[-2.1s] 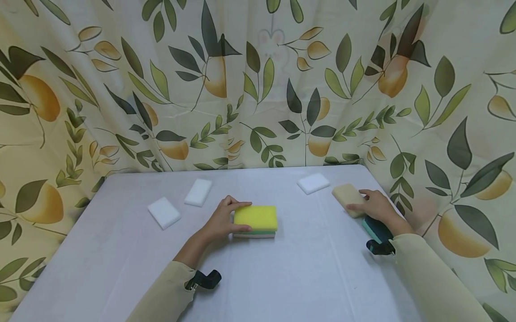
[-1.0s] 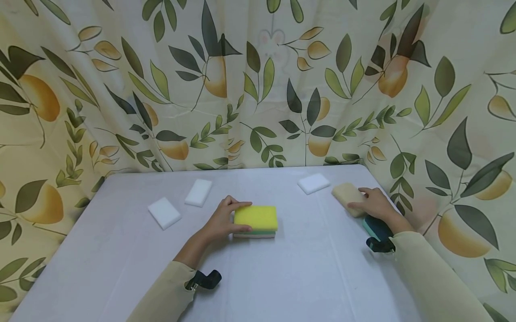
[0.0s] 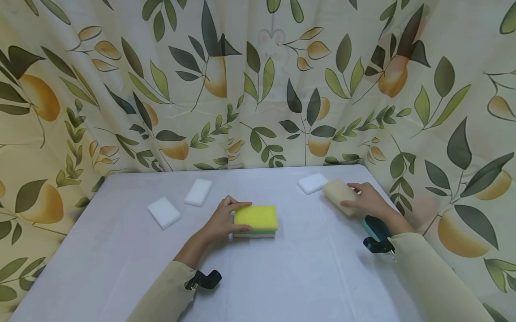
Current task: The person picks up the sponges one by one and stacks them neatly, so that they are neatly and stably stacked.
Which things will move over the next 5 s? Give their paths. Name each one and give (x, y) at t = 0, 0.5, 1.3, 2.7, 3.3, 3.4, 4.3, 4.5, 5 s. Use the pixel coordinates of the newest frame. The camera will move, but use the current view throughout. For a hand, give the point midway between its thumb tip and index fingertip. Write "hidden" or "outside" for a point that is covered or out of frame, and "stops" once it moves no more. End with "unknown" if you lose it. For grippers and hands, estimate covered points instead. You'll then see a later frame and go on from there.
beige sponge: (341, 197) (328, 192) (309, 191) (279, 198) (270, 204) (269, 204) (260, 210) stops
right hand: (353, 193) (339, 190) (321, 190) (291, 198) (281, 203) (280, 203) (271, 208) stops

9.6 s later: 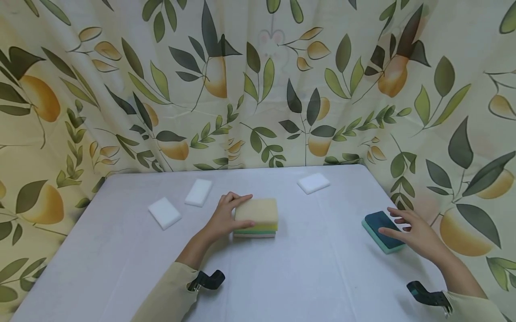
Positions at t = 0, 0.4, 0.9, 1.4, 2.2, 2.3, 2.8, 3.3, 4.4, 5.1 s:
blue and green scouring sponge: (384, 232) (384, 232) (384, 231) (385, 232) (380, 231) (377, 230) (363, 222) (348, 212) (316, 193) (301, 192)
right hand: (393, 219) (401, 224) (398, 227) (397, 228) (391, 226) (388, 226) (373, 219) (357, 209) (327, 191) (312, 189)

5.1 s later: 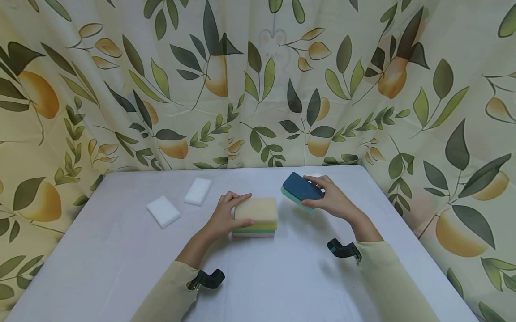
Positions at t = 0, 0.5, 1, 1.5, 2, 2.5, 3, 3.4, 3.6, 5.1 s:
beige sponge: (256, 211) (256, 211) (256, 212) (256, 212) (256, 215) (256, 216) (256, 218) stops
blue and green scouring sponge: (302, 191) (291, 192) (281, 193) (273, 194) (267, 197) (264, 198) (260, 199) (258, 201) stops
left hand: (262, 208) (262, 208) (262, 208) (262, 207) (261, 207) (259, 205) (257, 206) (257, 207) (257, 207) (259, 195)
right hand: (312, 189) (300, 190) (290, 192) (283, 193) (277, 195) (274, 196) (270, 198) (268, 199) stops

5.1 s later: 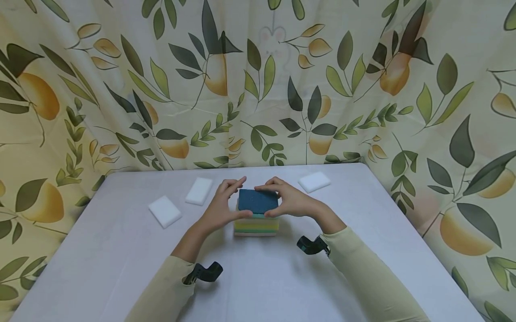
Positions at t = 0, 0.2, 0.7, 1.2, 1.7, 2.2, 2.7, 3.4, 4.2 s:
left hand: (259, 194) (264, 194) (267, 198) (268, 201) stops
right hand: (268, 201) (269, 201) (270, 201) (272, 201) (276, 200) (293, 182) (317, 169) (327, 175) (327, 179)

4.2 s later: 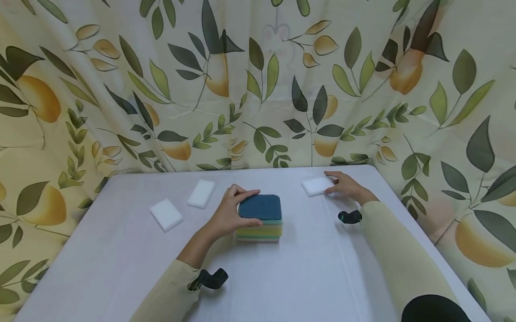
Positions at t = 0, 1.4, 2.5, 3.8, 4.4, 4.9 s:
white sponge: (318, 186) (315, 187) (314, 187) (310, 191) (305, 189) (300, 188)
right hand: (333, 182) (329, 186) (327, 184) (323, 189) (319, 187) (314, 186)

